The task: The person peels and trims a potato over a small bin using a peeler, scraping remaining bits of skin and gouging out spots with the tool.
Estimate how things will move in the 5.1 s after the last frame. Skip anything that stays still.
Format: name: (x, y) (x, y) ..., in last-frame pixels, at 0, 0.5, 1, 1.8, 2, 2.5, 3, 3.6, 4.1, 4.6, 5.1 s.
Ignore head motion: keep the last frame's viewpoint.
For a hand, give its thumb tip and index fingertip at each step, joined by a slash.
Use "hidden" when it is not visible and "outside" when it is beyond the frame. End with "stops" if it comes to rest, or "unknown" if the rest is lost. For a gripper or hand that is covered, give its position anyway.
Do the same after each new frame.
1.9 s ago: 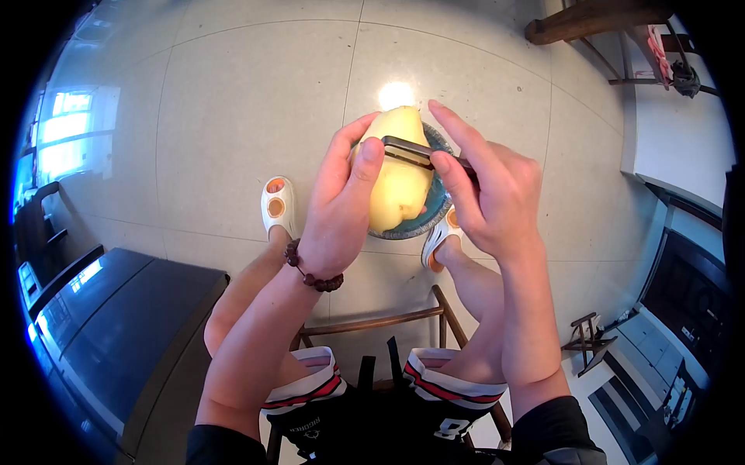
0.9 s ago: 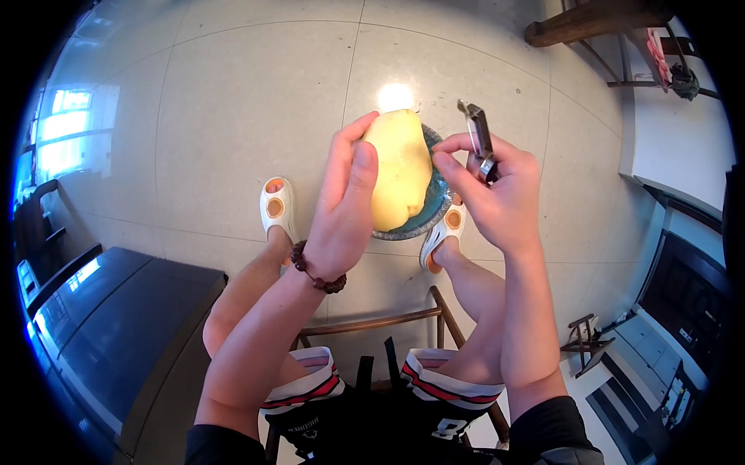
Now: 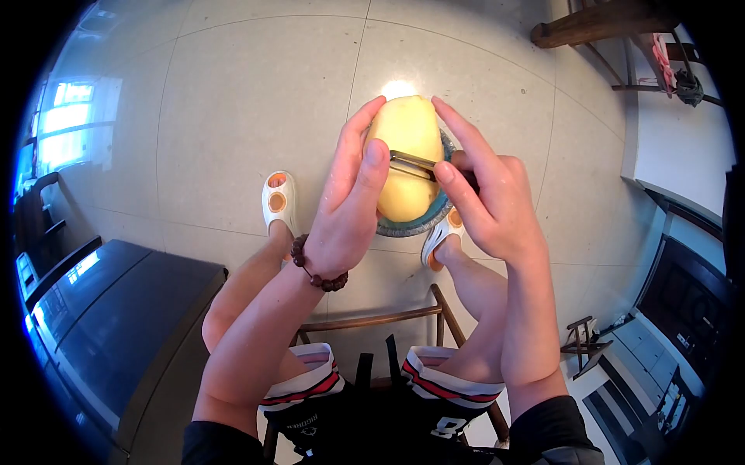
metal peeler with dark handle: (433, 171) (435, 174) (436, 171) (431, 169) (431, 168) (432, 168) (447, 150) (431, 167) (431, 164) stops
left hand: (373, 134)/(383, 100) (378, 138)/(383, 99) (382, 137)/(386, 101) (378, 138)/(387, 104) (379, 138)/(389, 106) (379, 135)/(395, 113) (373, 133)/(398, 116) (369, 138)/(389, 105) stops
right hand: (436, 172)/(440, 103) (438, 173)/(443, 105) (438, 173)/(444, 105) (432, 168)/(441, 114) (433, 168)/(442, 116) (436, 167)/(445, 123) (447, 158)/(451, 121) (424, 176)/(439, 106) (432, 166)/(439, 105) stops

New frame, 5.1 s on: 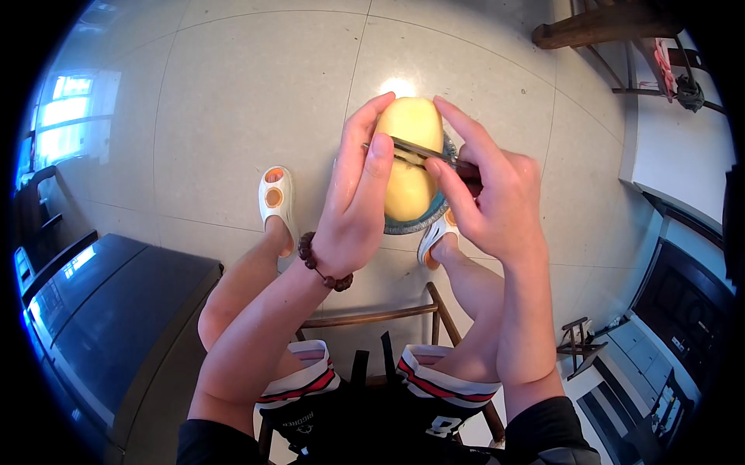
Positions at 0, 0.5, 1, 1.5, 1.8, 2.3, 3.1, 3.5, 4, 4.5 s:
peeled yellow potato: (410, 158) (406, 158) (406, 162) (403, 166) (402, 168) (399, 160) (408, 168) (409, 171) (408, 171) (407, 181)
metal peeler with dark handle: (433, 157) (430, 156) (428, 154) (427, 153) (427, 151) (443, 142) (439, 159) (432, 167) (433, 165) (432, 160)
left hand: (377, 133)/(391, 103) (375, 131)/(387, 99) (372, 129)/(384, 102) (371, 127)/(383, 105) (371, 126)/(384, 108) (352, 117)/(381, 94) (355, 121)/(407, 104) (366, 125)/(411, 106) (381, 133)/(414, 109) (366, 127)/(410, 116)
right hand: (430, 164)/(440, 105) (427, 163)/(438, 105) (423, 160)/(436, 112) (425, 160)/(432, 118) (436, 156)/(431, 115) (444, 150)/(447, 119) (435, 166)/(441, 111) (425, 175)/(434, 113) (426, 173)/(432, 119) (427, 167)/(430, 126)

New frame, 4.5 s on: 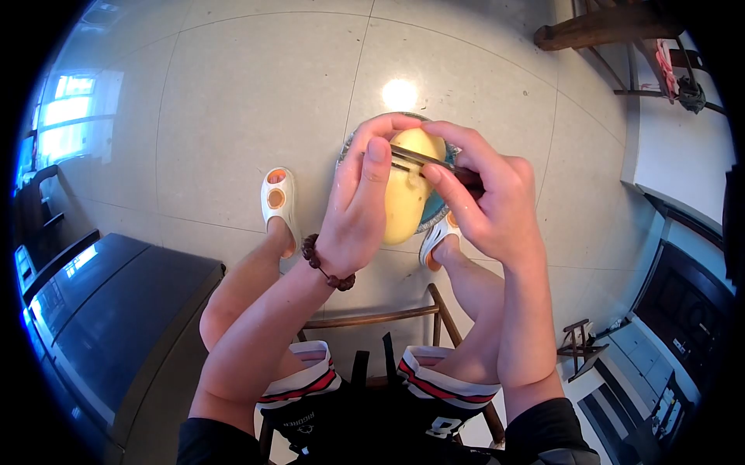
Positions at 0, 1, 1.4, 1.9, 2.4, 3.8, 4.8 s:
peeled yellow potato: (409, 185) (407, 180) (395, 170) (382, 163) (396, 162) (397, 153) (403, 160)
metal peeler with dark handle: (433, 164) (447, 164) (492, 142) (464, 149) (462, 151) (423, 169) (427, 166)
left hand: (368, 132)/(412, 119) (387, 148)/(412, 118) (371, 143)/(387, 111) (360, 144)/(384, 104) (368, 139)/(399, 107) (370, 137)/(394, 84) (339, 128)/(395, 90)
right hand: (428, 171)/(432, 130) (416, 186)/(429, 149) (457, 163)/(458, 155) (453, 169)/(458, 168) (432, 170)/(442, 139) (417, 179)/(439, 117) (418, 179)/(438, 113)

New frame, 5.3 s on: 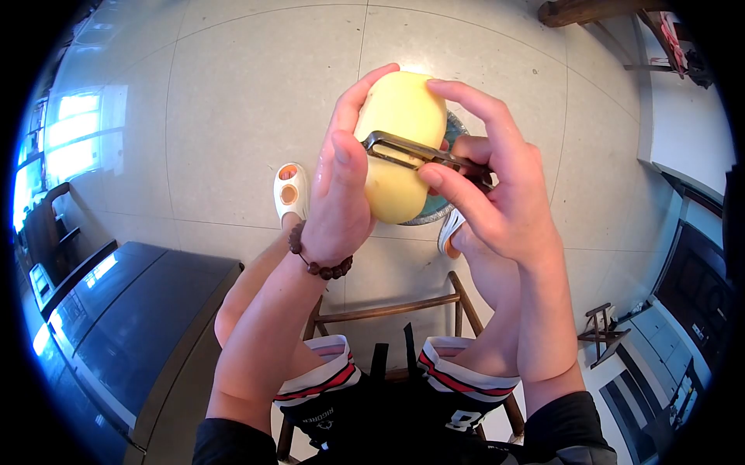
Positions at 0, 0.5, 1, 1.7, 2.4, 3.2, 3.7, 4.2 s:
peeled yellow potato: (400, 146) (401, 147) (406, 150) (404, 153) (376, 138) (380, 136) (403, 138) (401, 137)
metal peeler with dark handle: (428, 157) (430, 158) (434, 153) (457, 127) (456, 127) (453, 136) (437, 142) (432, 152)
left hand: (318, 125)/(388, 71) (330, 137)/(385, 72) (331, 121)/(394, 78) (314, 110)/(402, 81) (304, 104)/(368, 79) (347, 108)/(370, 76) (338, 99)/(400, 78) (349, 112)/(394, 76)
right hand: (425, 169)/(439, 85) (429, 169)/(439, 89) (426, 167)/(445, 117) (449, 140)/(478, 133) (446, 146)/(474, 145) (445, 146)/(468, 158) (439, 152)/(437, 97) (434, 159)/(431, 85)

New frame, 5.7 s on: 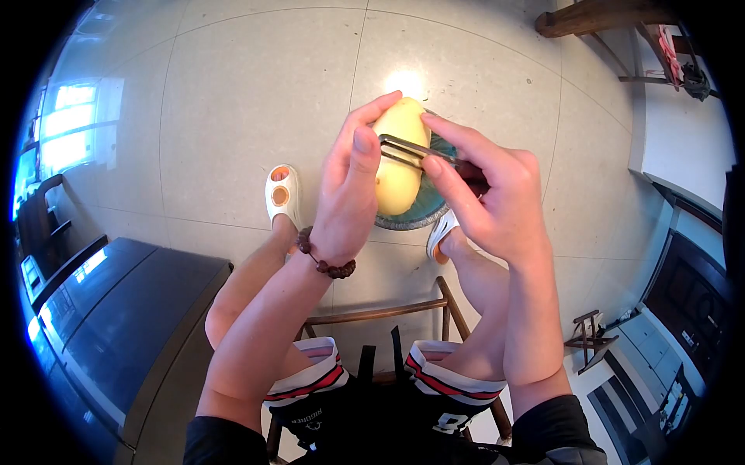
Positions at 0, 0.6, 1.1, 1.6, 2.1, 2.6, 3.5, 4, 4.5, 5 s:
peeled yellow potato: (399, 156) (392, 148) (391, 138) (387, 133) (389, 132) (389, 130) (399, 131) (396, 129) (395, 128) (399, 136)
metal peeler with dark handle: (428, 157) (432, 160) (433, 152) (432, 164) (434, 164) (436, 166) stops
left hand: (355, 118)/(398, 99) (383, 130)/(392, 94) (321, 103)/(371, 81) (369, 128)/(364, 77) (390, 134)/(364, 75) (391, 137)/(364, 72) (374, 139)/(372, 74) (379, 137)/(361, 69) (378, 138)/(361, 65) (371, 141)/(374, 80)
right hand: (430, 163)/(430, 124) (428, 168)/(428, 115) (440, 163)/(437, 101) (432, 173)/(436, 103) (433, 171)/(437, 111) (432, 181)/(433, 111) (445, 183)/(440, 107) (445, 185)/(442, 108) (444, 187)/(440, 105) (443, 187)/(444, 116)

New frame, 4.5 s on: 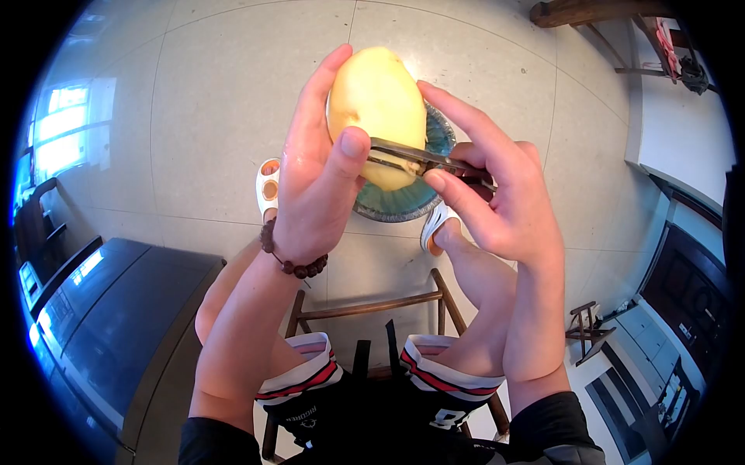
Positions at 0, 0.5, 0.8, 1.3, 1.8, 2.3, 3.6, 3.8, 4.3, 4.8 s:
peeled yellow potato: (377, 117) (382, 127) (390, 132) (397, 141) (398, 144) (393, 141) (388, 134) (386, 133) (388, 131) (395, 135)
left hand: (354, 128)/(343, 53) (347, 131)/(357, 68) (359, 136)/(368, 69) (359, 125)/(382, 78) (359, 119)/(389, 83) (382, 131)/(386, 85) (415, 173)/(378, 84) (413, 171)/(377, 82) (418, 172)/(376, 80) (423, 179)/(387, 86)
right hand: (433, 180)/(427, 92) (432, 180)/(431, 104) (431, 180)/(436, 113) (434, 181)/(439, 120) (438, 178)/(435, 125) (437, 172)/(436, 130) (439, 163)/(438, 140) (428, 165)/(445, 162) (433, 173)/(448, 167) (438, 164)/(454, 157)

